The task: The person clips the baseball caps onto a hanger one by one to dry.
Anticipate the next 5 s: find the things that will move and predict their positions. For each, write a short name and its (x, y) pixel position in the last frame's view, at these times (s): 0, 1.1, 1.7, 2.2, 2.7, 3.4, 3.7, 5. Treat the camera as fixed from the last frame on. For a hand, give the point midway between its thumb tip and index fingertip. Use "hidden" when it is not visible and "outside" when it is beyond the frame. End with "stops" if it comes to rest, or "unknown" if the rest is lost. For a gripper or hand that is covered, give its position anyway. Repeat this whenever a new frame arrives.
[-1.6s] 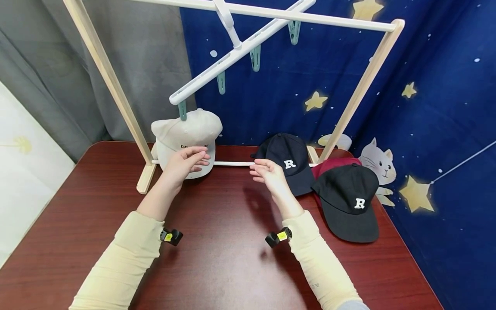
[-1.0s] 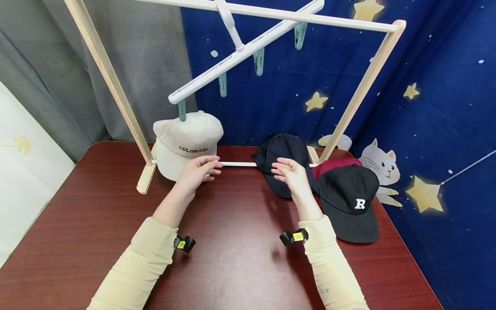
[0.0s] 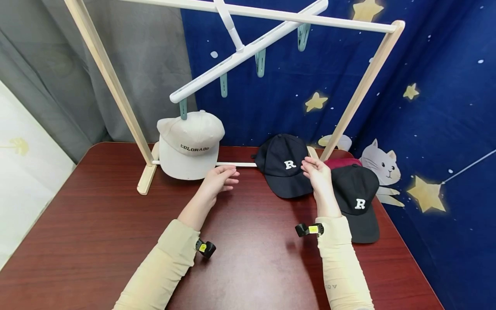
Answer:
left hand: (231, 169) (248, 177) (258, 178) (262, 179) (265, 180) (266, 183) (266, 182) (262, 183)
right hand: (301, 160) (311, 163) (309, 163) (306, 165) (306, 165) (304, 166) (303, 167) (300, 172)

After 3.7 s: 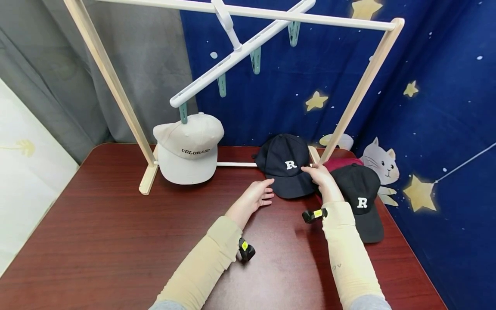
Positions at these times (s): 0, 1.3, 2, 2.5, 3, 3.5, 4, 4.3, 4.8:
left hand: (267, 182) (262, 182) (261, 182) (260, 184) (259, 184) (257, 184) (258, 185) (256, 185) (253, 184)
right hand: (304, 166) (301, 171) (299, 173) stops

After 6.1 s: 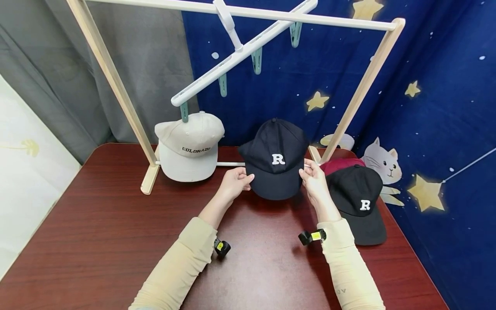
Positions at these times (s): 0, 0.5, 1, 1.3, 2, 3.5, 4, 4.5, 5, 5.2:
navy baseball cap with white R: (276, 158) (273, 155) (270, 152) (268, 150) (264, 143) (256, 135) stops
left hand: (250, 177) (245, 175) (242, 172) (239, 171) (234, 164) (225, 159) (224, 157) (220, 150) (210, 135) (207, 127)
right hand: (296, 165) (294, 163) (291, 160) (289, 158) (286, 152) (278, 143) stops

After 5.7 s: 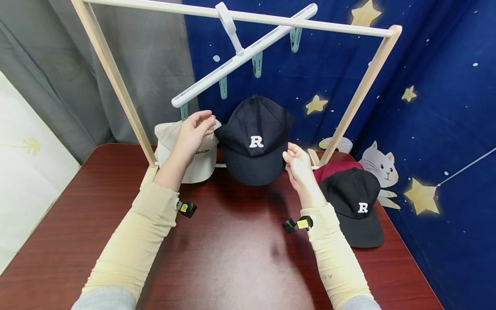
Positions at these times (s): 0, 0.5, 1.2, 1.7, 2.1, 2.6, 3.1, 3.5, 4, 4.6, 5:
left hand: (208, 114) (207, 104) (210, 94) (214, 88) (215, 87) (216, 85) stops

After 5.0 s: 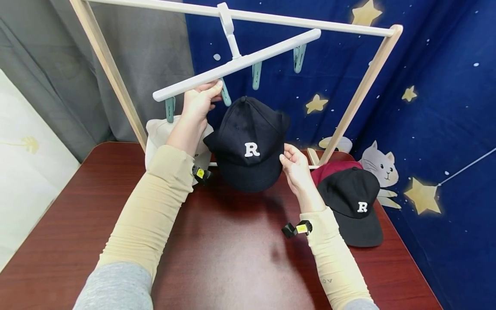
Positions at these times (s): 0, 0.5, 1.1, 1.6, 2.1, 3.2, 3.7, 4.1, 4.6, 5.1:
navy baseball cap with white R: (249, 145) (246, 141) (243, 140) (239, 139) (238, 138) (238, 129) stops
left hand: (218, 82) (218, 81) (219, 83) (217, 81) (219, 86) (211, 104) (206, 112) (206, 119) (220, 131) (236, 144)
right hand: (274, 151) (271, 148) (267, 150) (263, 155) (257, 159) (261, 165) (268, 169) (276, 172) (289, 173) (303, 173)

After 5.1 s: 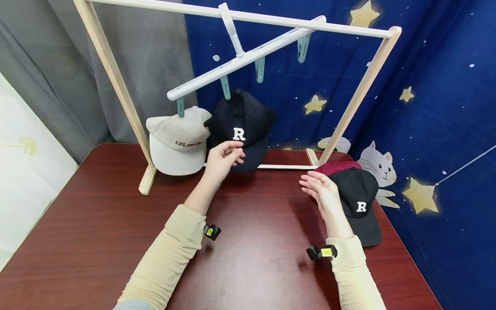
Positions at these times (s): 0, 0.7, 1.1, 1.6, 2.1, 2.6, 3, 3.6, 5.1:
left hand: (238, 147) (259, 165) (270, 173) (281, 181) (293, 190) (297, 190) (301, 193) (308, 200) (322, 210)
right hand: (304, 175) (323, 177) (331, 179) (343, 185) (358, 189) (371, 193) (376, 196) (374, 203) (367, 208)

